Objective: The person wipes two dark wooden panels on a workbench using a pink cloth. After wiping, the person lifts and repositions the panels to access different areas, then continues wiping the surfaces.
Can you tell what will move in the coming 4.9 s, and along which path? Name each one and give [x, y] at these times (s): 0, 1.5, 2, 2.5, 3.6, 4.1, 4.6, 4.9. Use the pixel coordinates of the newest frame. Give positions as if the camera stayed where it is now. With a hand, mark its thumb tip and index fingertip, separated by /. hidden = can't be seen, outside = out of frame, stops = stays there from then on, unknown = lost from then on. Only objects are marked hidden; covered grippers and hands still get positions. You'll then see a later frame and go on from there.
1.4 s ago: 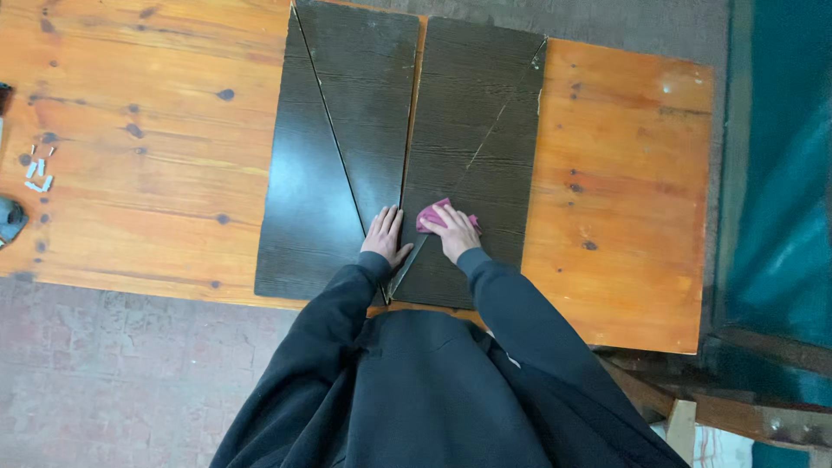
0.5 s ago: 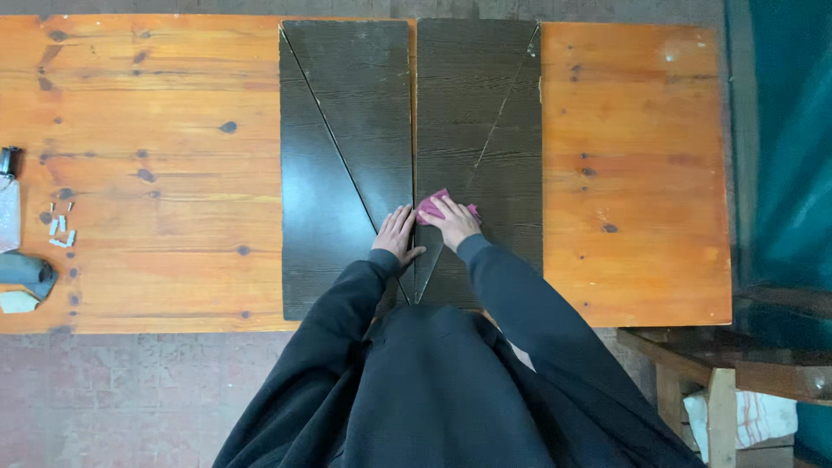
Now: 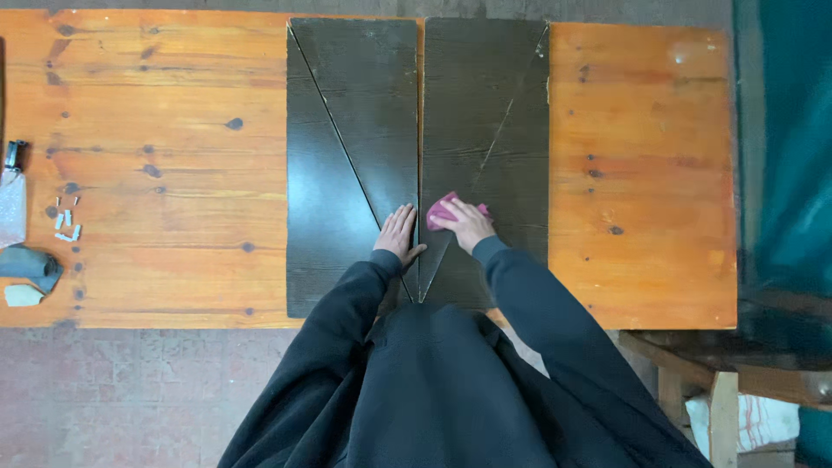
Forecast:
pink cloth: [450, 211] [445, 203] [453, 195] [444, 189] [449, 172] [440, 177] [445, 181] [446, 172]
left hand: [428, 248]/[416, 207] [428, 239]/[416, 202] [430, 235]/[413, 199] [430, 234]/[414, 198] [425, 219]/[416, 178] [425, 215]/[414, 176] stops
right hand: [457, 224]/[430, 217] [445, 219]/[424, 210] [452, 212]/[433, 199] [444, 209]/[423, 190] [444, 190]/[428, 168] [435, 194]/[419, 175] [440, 198]/[426, 181] [437, 186]/[429, 166]

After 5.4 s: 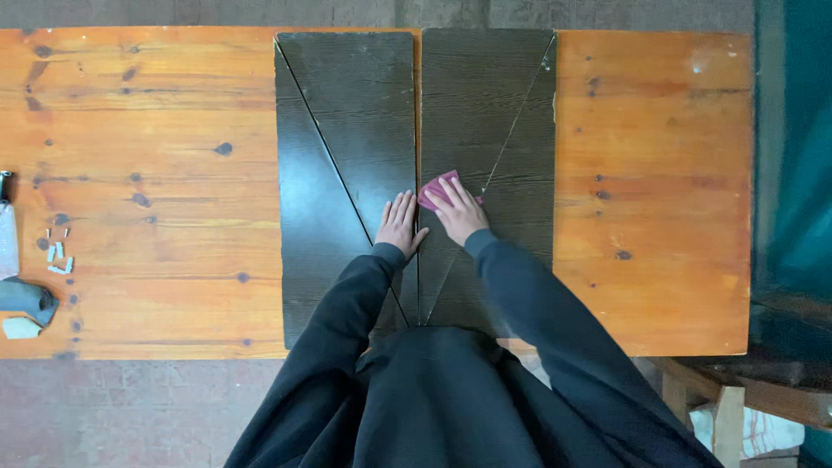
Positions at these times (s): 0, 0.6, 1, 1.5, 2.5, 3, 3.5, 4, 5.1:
pink cloth: [445, 191] [450, 166] [448, 154] [450, 181] [473, 163] [472, 151] [452, 151] [442, 152] [483, 153]
left hand: [431, 229]/[416, 193] [432, 229]/[417, 192] [430, 228]/[417, 193] [431, 229]/[417, 193] [434, 210]/[418, 172] [434, 204]/[419, 167] [432, 199]/[415, 164] [430, 192]/[410, 156] [435, 190]/[417, 152]
right hand: [435, 209]/[424, 189] [441, 181]/[434, 158] [437, 169]/[431, 146] [442, 199]/[433, 176] [464, 177]/[455, 155] [460, 164]/[458, 139] [439, 164]/[436, 139] [431, 170]/[423, 144] [474, 166]/[468, 143]

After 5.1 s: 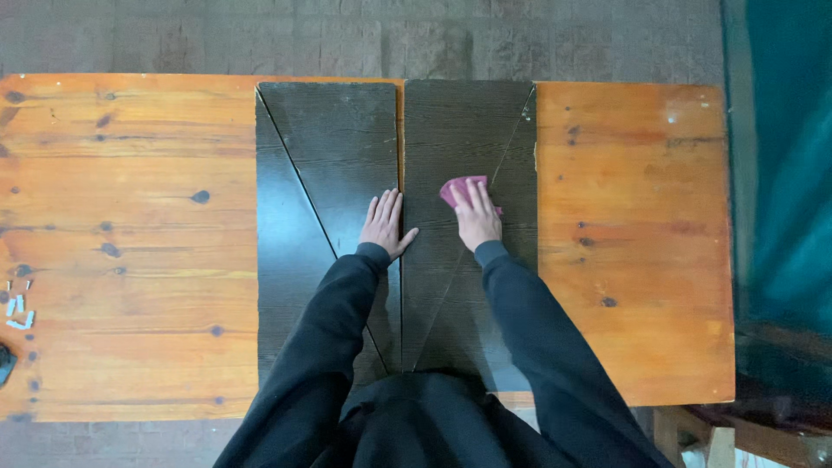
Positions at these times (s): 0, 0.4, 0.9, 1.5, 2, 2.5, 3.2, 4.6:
pink cloth: [467, 194] [462, 178] [430, 184] [433, 177] [428, 171] [425, 176] [437, 185] [426, 152]
left hand: [420, 230]/[402, 192] [420, 229]/[402, 190] [419, 222]/[401, 182] [417, 214]/[399, 174] stops
right hand: [458, 206]/[451, 184] [454, 192]/[448, 170] [421, 203]/[408, 183] [422, 197]/[412, 177] [417, 191]/[405, 170] [418, 195]/[402, 176] [427, 204]/[417, 182] [414, 167]/[407, 145]

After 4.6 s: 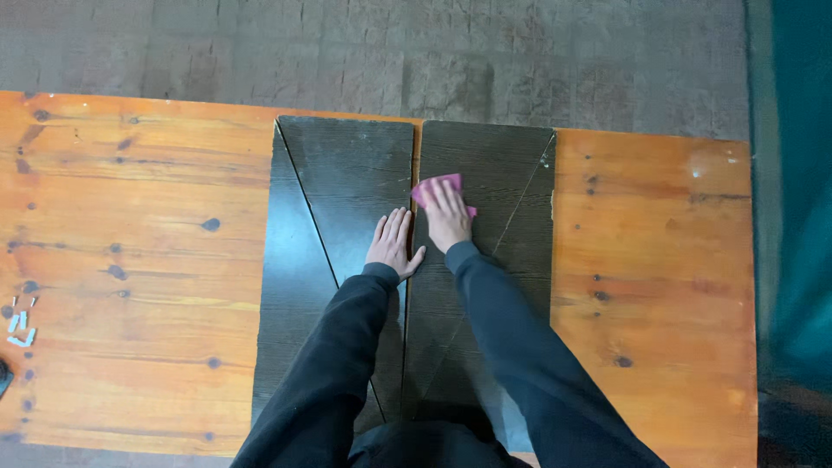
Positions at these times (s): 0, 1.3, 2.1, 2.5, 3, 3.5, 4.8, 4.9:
pink cloth: [439, 192] [499, 191] [458, 179] [454, 171] [451, 169] [461, 160] [514, 149] [498, 148]
right hand: [427, 206]/[421, 184] [484, 205]/[485, 176] [445, 192]/[441, 166] [444, 189]/[438, 159] [439, 184]/[433, 159] [446, 172]/[446, 145] [497, 156]/[500, 133] [483, 156]/[483, 134]

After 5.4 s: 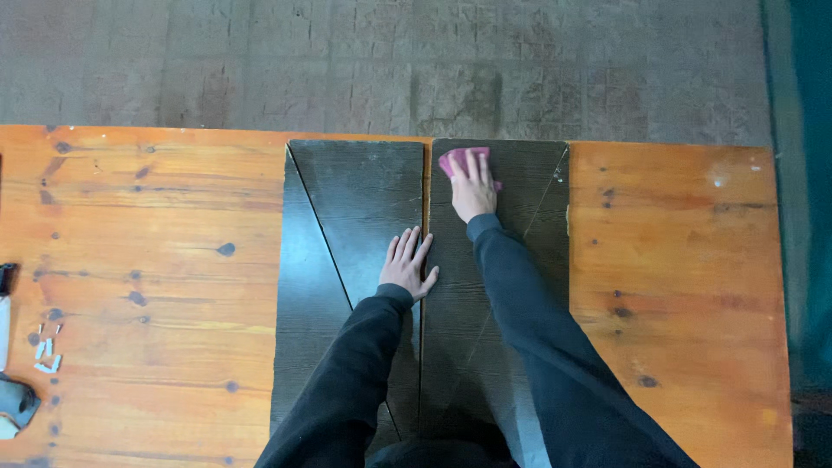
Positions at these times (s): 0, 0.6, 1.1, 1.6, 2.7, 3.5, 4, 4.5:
pink cloth: [465, 164] [453, 156] [467, 153] [454, 148] [550, 151] [480, 152] [465, 154] [530, 162]
right hand: [454, 178]/[449, 153] [440, 168]/[437, 144] [452, 164]/[456, 137] [444, 164]/[439, 139] [534, 158]/[538, 135] [470, 171]/[469, 136] [456, 170]/[449, 141] [515, 175]/[519, 147]

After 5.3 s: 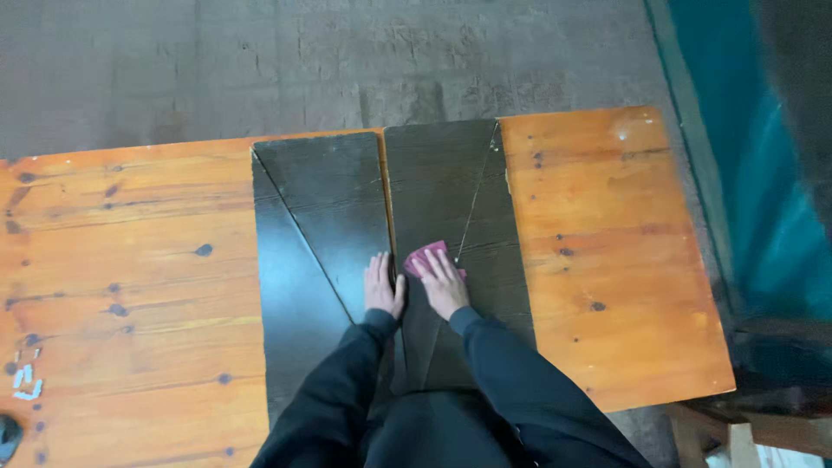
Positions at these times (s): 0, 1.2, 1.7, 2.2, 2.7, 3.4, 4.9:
pink cloth: [430, 261] [421, 340] [426, 355] [428, 361] [435, 384] [443, 368] [454, 359]
left hand: [403, 275]/[387, 249] [404, 379]/[394, 355] [421, 382]/[405, 358] [421, 389]/[409, 360] [418, 417]/[414, 375] [424, 409]/[417, 364] [443, 409]/[425, 359]
right hand: [422, 278]/[412, 259] [413, 359]/[401, 342] [422, 377]/[407, 364] [424, 378]/[408, 366] [441, 403]/[419, 399] [445, 391]/[426, 384] [464, 381]/[437, 374]

